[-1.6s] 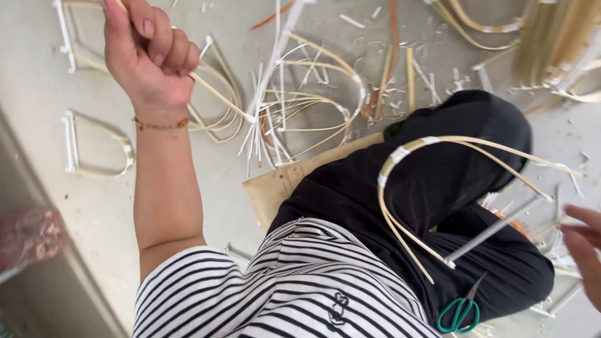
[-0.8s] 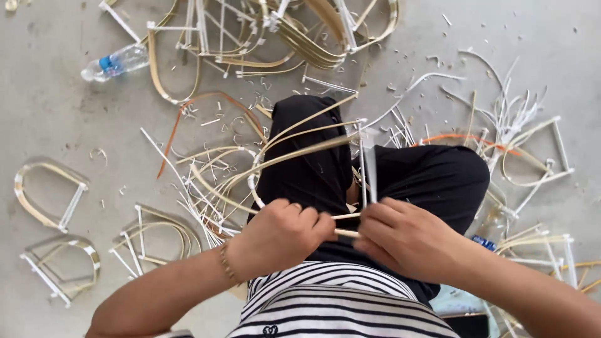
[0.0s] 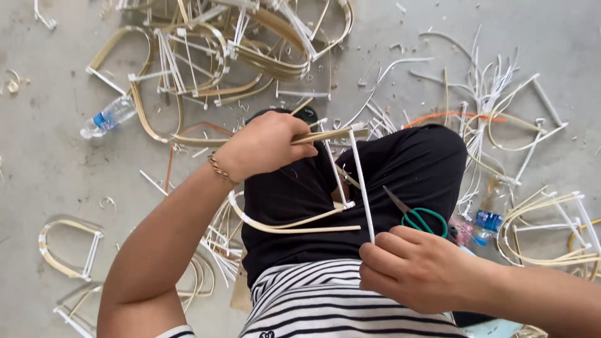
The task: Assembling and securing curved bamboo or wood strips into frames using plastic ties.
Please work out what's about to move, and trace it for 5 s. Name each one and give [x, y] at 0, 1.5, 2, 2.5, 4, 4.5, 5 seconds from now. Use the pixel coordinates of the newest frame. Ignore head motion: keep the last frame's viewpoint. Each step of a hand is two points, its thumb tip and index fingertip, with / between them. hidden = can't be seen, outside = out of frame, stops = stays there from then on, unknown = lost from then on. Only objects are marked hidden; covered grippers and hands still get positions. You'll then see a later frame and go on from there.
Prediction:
curved bamboo frame with white ties: [282, 221] [282, 221] [267, 210] [277, 230] [265, 204] [268, 202] [269, 199]
white plastic tie strip: [362, 188] [412, 191] [417, 210] [381, 198] [330, 221] stops
right hand: [370, 287]/[374, 272] [418, 188]/[412, 182] [424, 206]/[410, 199] [391, 177]/[380, 189] [352, 193]/[349, 185] [342, 207]/[334, 181] [348, 191]/[339, 185]

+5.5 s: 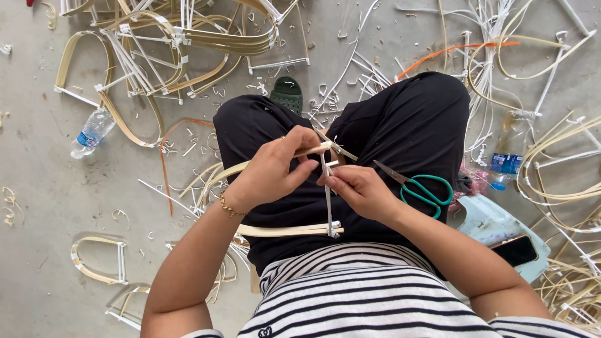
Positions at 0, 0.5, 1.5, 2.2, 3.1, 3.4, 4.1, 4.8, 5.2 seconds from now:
left hand: [318, 169]/[316, 149] [324, 171]/[328, 166] [322, 172]/[326, 169] [321, 178]/[333, 168] [312, 181]/[313, 176] [313, 170]/[314, 168] [319, 168]/[322, 164] [321, 167]/[317, 158] [315, 163]/[316, 157]
right hand: [326, 181]/[320, 181] [324, 184]/[322, 183] [341, 185]/[342, 182] [320, 145]/[326, 165] [319, 152]/[314, 141] [316, 185]/[314, 178] [351, 154]/[351, 160] [325, 144]/[331, 140] [336, 187]/[340, 187]

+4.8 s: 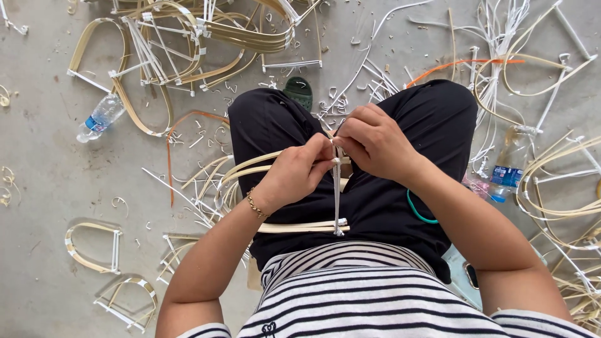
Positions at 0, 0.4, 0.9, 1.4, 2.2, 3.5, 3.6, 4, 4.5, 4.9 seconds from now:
left hand: [332, 164]/[328, 155] [326, 160]/[327, 155] [323, 161]/[325, 157] [323, 164]/[325, 155] [328, 172]/[332, 165] [333, 165]/[324, 163] [333, 167]/[325, 164] [335, 174]/[327, 169] stops
right hand: [338, 142]/[345, 138] [346, 185]/[350, 185] [340, 175]/[343, 159] [331, 192]/[326, 184] [334, 168]/[329, 163] [344, 188]/[336, 162] [348, 176]/[341, 155] [336, 162]/[331, 151] [343, 162]/[343, 155] [337, 166]/[333, 156]

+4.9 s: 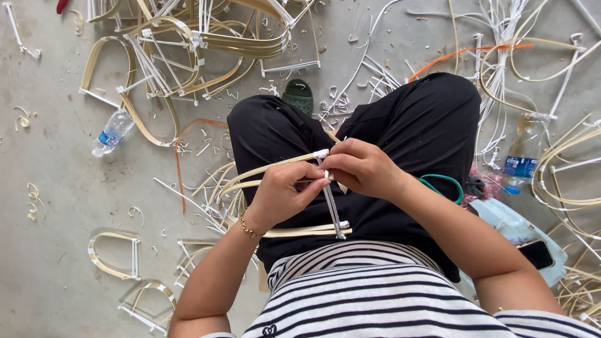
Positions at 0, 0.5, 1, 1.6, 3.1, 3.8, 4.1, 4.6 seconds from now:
left hand: [326, 182]/[320, 177] [321, 179]/[324, 169] [322, 183]/[321, 178] [326, 189]/[325, 183] [337, 185]/[328, 179] [338, 185]/[329, 177] [338, 186]/[335, 176] [339, 193]/[333, 192]
right hand: [328, 173]/[323, 163] [340, 185]/[337, 171] [340, 192]/[334, 189] [341, 184]/[327, 168] [345, 177]/[353, 173] [353, 179]/[354, 189] [349, 176]/[353, 187] [352, 187]/[350, 189]

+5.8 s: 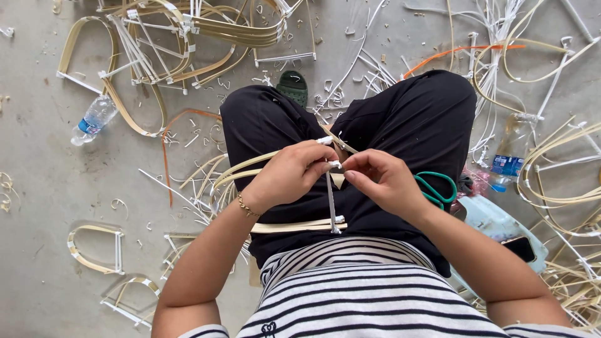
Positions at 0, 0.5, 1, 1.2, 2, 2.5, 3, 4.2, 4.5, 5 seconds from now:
curved bamboo frame with white ties: [255, 186] [258, 185] [258, 188] [257, 190] [263, 193] [257, 203] [254, 201] [240, 198] [242, 183] [217, 149]
white plastic tie strip: [331, 197] [332, 196] [331, 198] [331, 200] [336, 209] [331, 212] [326, 209] [284, 158] [274, 153] [276, 110]
left hand: [329, 167]/[334, 160] [327, 167]/[337, 155] [331, 162]/[336, 156] [336, 172]/[339, 161] [350, 191]/[334, 181] [349, 202]/[329, 199] [343, 201]/[319, 203] [230, 127]/[235, 117] [173, 123]/[181, 119] [248, 183]/[252, 160]
right hand: [348, 174]/[346, 167] [337, 174]/[337, 172] [351, 166]/[339, 157] [354, 169]/[341, 158] [361, 184]/[345, 176] [363, 207]/[336, 202] [342, 197]/[332, 186] [303, 184]/[311, 186] [300, 181]/[307, 187] [318, 135]/[316, 161]

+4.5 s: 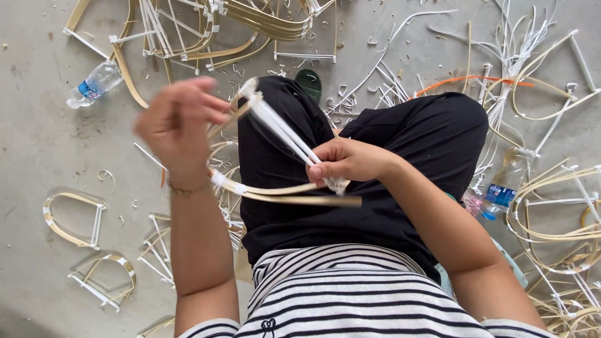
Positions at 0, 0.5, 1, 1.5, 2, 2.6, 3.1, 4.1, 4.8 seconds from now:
curved bamboo frame with white ties: [254, 169] [244, 129] [257, 187] [268, 184] [269, 183] [268, 192] [272, 194] [267, 193] [274, 187]
white plastic tie strip: [291, 143] [310, 98] [310, 191] [329, 187] [328, 182] [328, 194] [328, 194] [325, 196] [329, 193]
left hand: [201, 94]/[209, 91] [268, 168]/[279, 146] [278, 157]/[286, 140] [309, 161]/[318, 136] [320, 159]/[315, 148] [321, 181]/[316, 167] [322, 184]/[313, 175] [305, 169]/[317, 155] [319, 164]/[326, 156]
right hand: [313, 175]/[319, 182] [338, 131]/[331, 157] [305, 193]/[292, 185] [326, 175]/[317, 173] [322, 168]/[313, 160] [331, 174]/[324, 155] [338, 174]/[327, 161] [315, 176]/[308, 182] [329, 166]/[312, 178]

